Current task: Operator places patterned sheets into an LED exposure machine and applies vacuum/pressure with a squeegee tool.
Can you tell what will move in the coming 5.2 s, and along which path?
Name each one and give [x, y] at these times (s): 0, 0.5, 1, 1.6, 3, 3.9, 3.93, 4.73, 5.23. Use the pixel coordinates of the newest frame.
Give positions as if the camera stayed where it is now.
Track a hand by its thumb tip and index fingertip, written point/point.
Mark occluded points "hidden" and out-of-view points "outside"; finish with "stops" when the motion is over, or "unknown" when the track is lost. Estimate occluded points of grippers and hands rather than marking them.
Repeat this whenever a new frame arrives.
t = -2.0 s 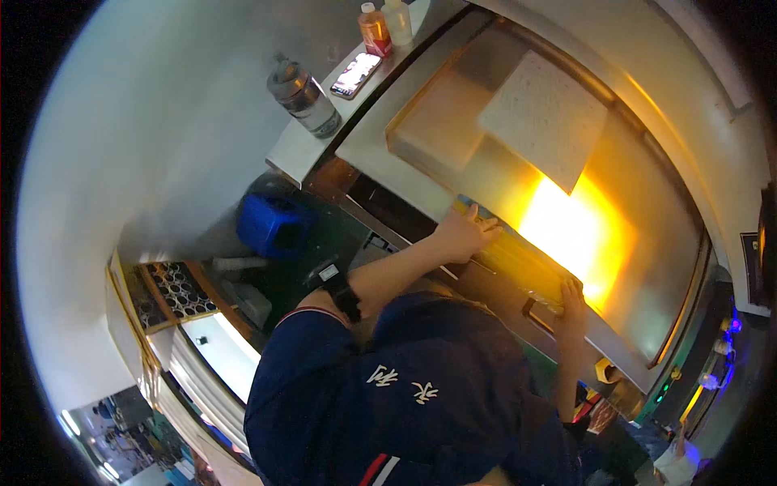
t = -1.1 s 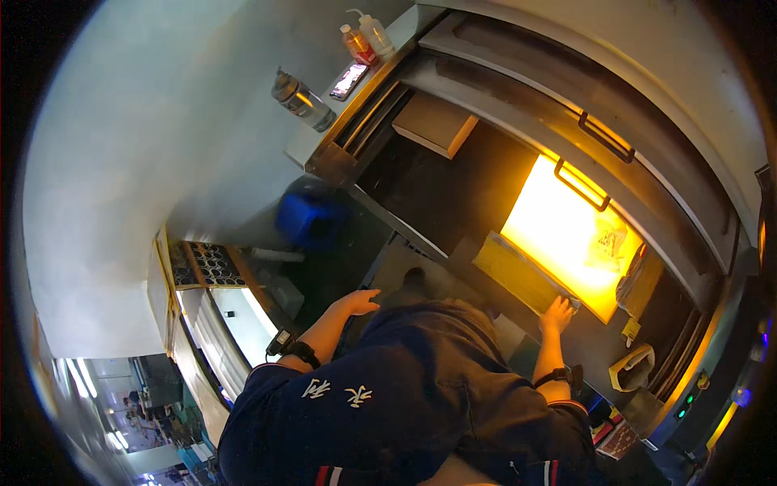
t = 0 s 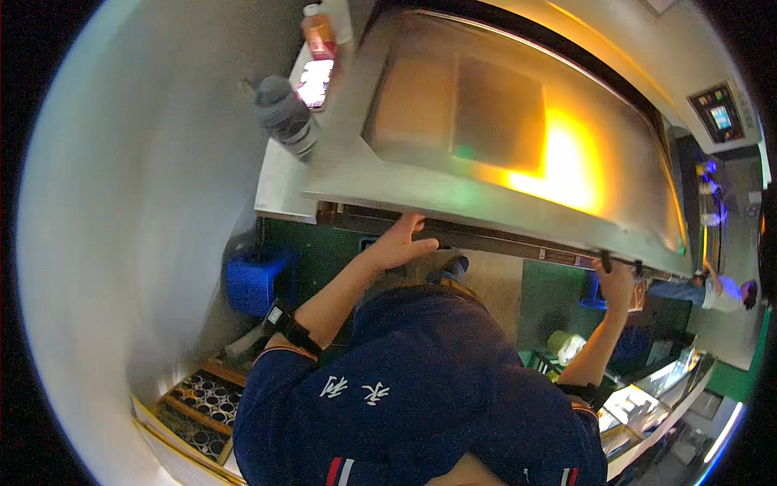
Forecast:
lower exposure tray with hinged lid: [516, 134] [528, 131] [543, 105] [526, 147] [526, 147] [526, 147] [526, 147] [526, 147] [551, 120]
dark panel: [499, 115] [514, 156] [523, 182] [512, 163] [424, 458] hidden hidden hidden hidden
circle-patterned sheet: hidden hidden hidden hidden outside [596, 381] [603, 357] [513, 133] [513, 124]
left hand: [438, 243]/[430, 212] [435, 137]/[441, 73] outside [473, 88]/[462, 45] [491, 457]/[488, 452] [536, 326]/[540, 329] [533, 311]/[536, 314] [468, 205]/[476, 177] [482, 185]/[482, 156]
right hand: [597, 263]/[609, 268] [525, 244]/[531, 226] [552, 189]/[567, 183] [543, 216]/[556, 221] [401, 437]/[392, 427] [466, 409]/[457, 403] [470, 403]/[461, 398] [549, 272]/[546, 266] [705, 215]/[717, 210]

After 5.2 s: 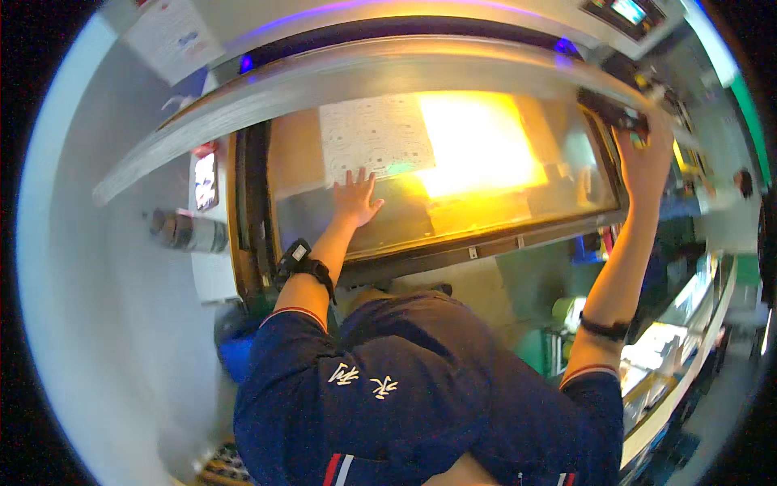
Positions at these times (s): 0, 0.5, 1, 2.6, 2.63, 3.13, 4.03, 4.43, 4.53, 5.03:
lower exposure tray with hinged lid: [425, 109] [428, 146] [425, 158] [446, 165] [442, 169] [425, 173] [389, 178] [388, 174] [390, 173] [382, 167]
circle-patterned sheet: [374, 136] [310, 140] stops
left hand: [385, 202]/[377, 175] [424, 298]/[424, 279] [315, 412]/[324, 372] [176, 225]/[192, 232] [234, 177]/[249, 191] [399, 228]/[388, 196] [371, 250]/[369, 233] [371, 246]/[369, 228] [371, 252]/[365, 230] [388, 332]/[389, 296]
right hand: [624, 124]/[638, 109] [513, 278]/[526, 268] [504, 281]/[517, 268] [498, 277]/[513, 276] [504, 278]/[519, 278] [487, 280]/[494, 271] [454, 249]/[457, 239] [463, 250]/[464, 241] [468, 256]/[466, 246] [487, 296]/[469, 288]

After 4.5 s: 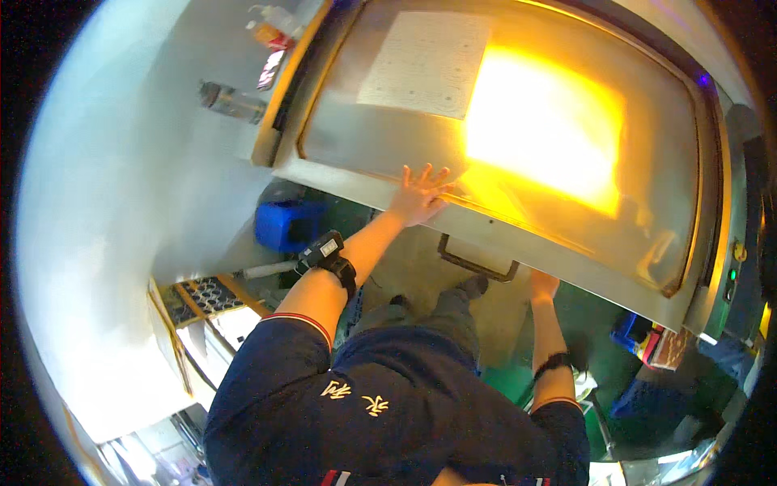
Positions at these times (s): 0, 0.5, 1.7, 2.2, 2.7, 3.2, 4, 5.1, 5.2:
yellow squeegee: hidden [462, 298] [449, 15] [432, 96] [473, 45] [487, 25] [502, 199] [511, 225] [504, 187]
left hand: [439, 209]/[445, 184] [408, 295]/[431, 262] [411, 20]/[422, 8] [387, 103]/[399, 82] [429, 46]/[445, 31] [445, 24]/[457, 10] [434, 211]/[456, 190] [446, 216]/[471, 190] [439, 170]/[461, 147]
right hand: [531, 268]/[536, 257] [520, 324]/[509, 304] [499, 22]/[484, 10] [489, 118]/[479, 98] [532, 68]/[518, 50] [541, 47]/[525, 29] [654, 236]/[664, 228] [607, 324]/[627, 313] [585, 338]/[605, 330]

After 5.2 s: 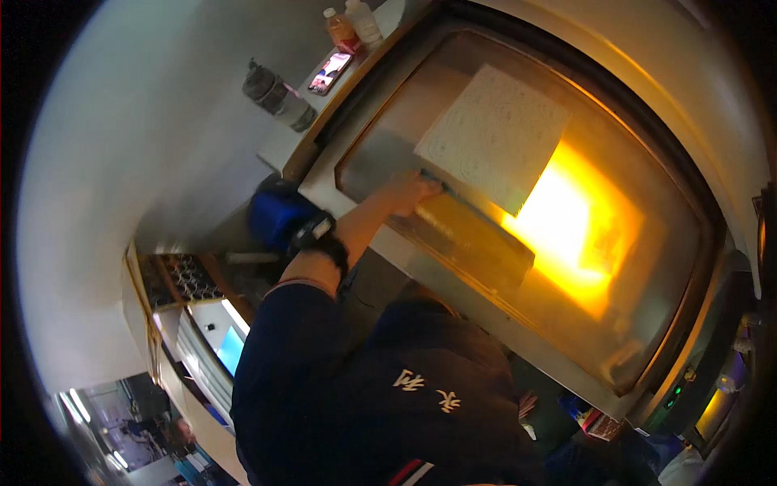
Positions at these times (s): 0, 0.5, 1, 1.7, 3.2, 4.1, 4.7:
yellow squeegee: [471, 233] [532, 136] [462, 248] [451, 236] hidden hidden hidden
circle-patterned sheet: hidden hidden hidden hidden [465, 139] [472, 116] [463, 153]
left hand: [416, 204]/[441, 188] [510, 139]/[509, 124] [432, 238]/[451, 228] [416, 235]/[438, 228] [386, 267]/[391, 267] [436, 181]/[445, 147] [377, 237]/[399, 202]
right hand: [518, 389]/[540, 386] [509, 357]/[542, 352] [509, 316]/[513, 280] [510, 272]/[513, 248] [510, 359]/[537, 360] [596, 265]/[630, 274] [516, 242]/[535, 258]

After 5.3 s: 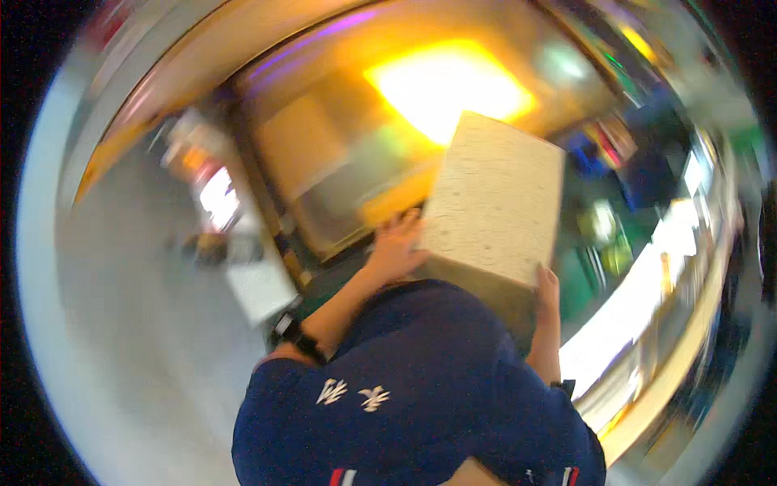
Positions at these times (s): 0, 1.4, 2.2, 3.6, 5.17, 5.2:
upper exposure tray with hinged lid: [413, 122] [413, 122] [413, 122] [394, 116] [410, 112] [409, 113]
circle-patterned sheet: hidden [603, 305] [365, 100] [350, 90] stops
left hand: [427, 252]/[421, 223] [555, 246]/[560, 244] [406, 170]/[389, 147] [393, 251]/[380, 246] [420, 258]/[414, 252] [423, 262]/[417, 256]
right hand: [537, 262]/[531, 266] [578, 369]/[569, 347] [478, 94]/[494, 68] [534, 199]/[538, 181] [522, 195]/[522, 186] [522, 194]/[521, 183]

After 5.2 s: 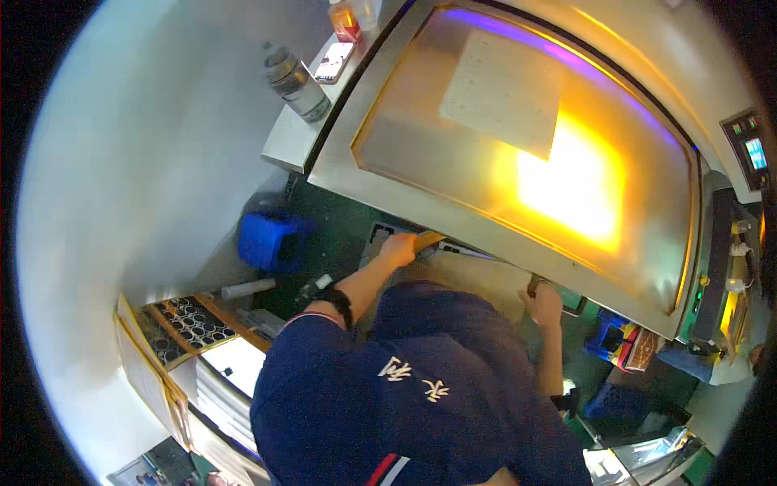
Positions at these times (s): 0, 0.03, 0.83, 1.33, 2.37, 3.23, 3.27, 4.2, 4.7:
yellow squeegee: [425, 242] [425, 244] [500, 231] [508, 117] [476, 156] [527, 97] [531, 90] [535, 90] [523, 217]
left hand: [412, 250]/[414, 242] [410, 253]/[413, 246] [422, 217]/[449, 196] [444, 100]/[467, 91] [421, 125]/[441, 109] [477, 94]/[495, 86] [482, 83]/[500, 75] [496, 75]/[503, 64] [448, 213]/[473, 191]
right hand: [526, 299]/[533, 294] [526, 299]/[535, 291] [554, 263]/[552, 240] [561, 147]/[543, 125] [530, 177]/[525, 149] [579, 138]/[563, 115] [582, 128]/[566, 105] [574, 118]/[565, 102] [560, 245]/[556, 221]

